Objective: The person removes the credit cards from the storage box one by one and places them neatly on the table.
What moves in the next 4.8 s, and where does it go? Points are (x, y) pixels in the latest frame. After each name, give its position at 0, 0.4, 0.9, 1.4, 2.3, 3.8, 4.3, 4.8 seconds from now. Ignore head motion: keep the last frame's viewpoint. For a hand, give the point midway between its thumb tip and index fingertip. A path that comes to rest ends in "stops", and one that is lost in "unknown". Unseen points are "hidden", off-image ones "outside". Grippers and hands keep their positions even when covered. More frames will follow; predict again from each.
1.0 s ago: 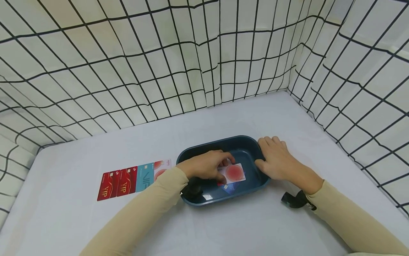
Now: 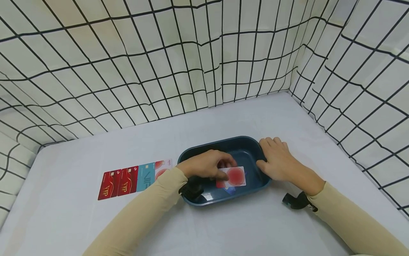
white card with red circles: (231, 177) (230, 179) (232, 176) (234, 175) (236, 173) (230, 156) (222, 153) (212, 153)
left hand: (224, 172) (224, 170) (224, 167) (224, 165) (225, 163) (216, 148) (207, 145) (197, 146)

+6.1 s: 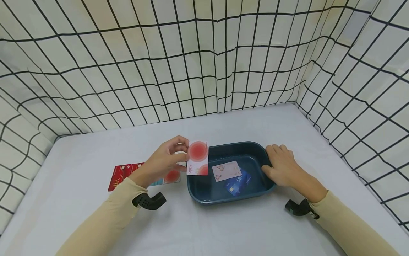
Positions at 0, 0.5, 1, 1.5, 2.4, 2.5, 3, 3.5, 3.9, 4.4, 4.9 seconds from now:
white card with red circles: (197, 158) (184, 163) (175, 169) (168, 178) (168, 190) (168, 192) (170, 195) (170, 196) (169, 197) (171, 200) (171, 200)
left hand: (185, 151) (171, 158) (162, 164) (157, 174) (157, 185) (157, 186) (157, 188) (157, 189) (157, 189) (157, 187) (159, 175)

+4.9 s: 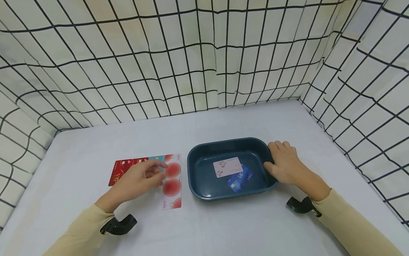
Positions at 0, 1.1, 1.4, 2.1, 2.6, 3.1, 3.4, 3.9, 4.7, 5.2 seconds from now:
left hand: (159, 171) (180, 147) (196, 149) (218, 155) (220, 150) (228, 147) (229, 153) (231, 162) (231, 167) (231, 169)

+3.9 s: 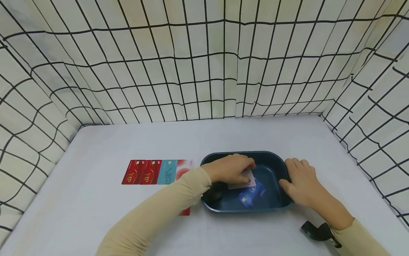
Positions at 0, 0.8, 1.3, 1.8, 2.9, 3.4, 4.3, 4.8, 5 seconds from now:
left hand: (244, 172) (244, 178) (244, 180) (245, 182) (239, 180) (237, 179) (233, 173) (229, 173) (228, 172)

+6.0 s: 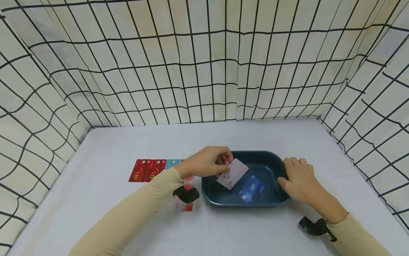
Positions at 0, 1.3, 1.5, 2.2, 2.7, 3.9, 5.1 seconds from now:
pale pink floral card: (233, 174) (209, 170) (203, 172) (183, 173) (172, 176) (165, 187) (165, 194)
left hand: (222, 166) (198, 165) (191, 166) (172, 169) (162, 171) (154, 182) (155, 187)

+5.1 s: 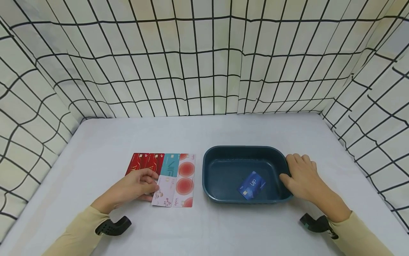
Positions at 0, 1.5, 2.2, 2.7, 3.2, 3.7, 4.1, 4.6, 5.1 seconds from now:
pale pink floral card: (164, 191) (175, 192) stops
left hand: (153, 183) (152, 179) (167, 160) (189, 155) (212, 155) (232, 162) (243, 168) (251, 171) (252, 177)

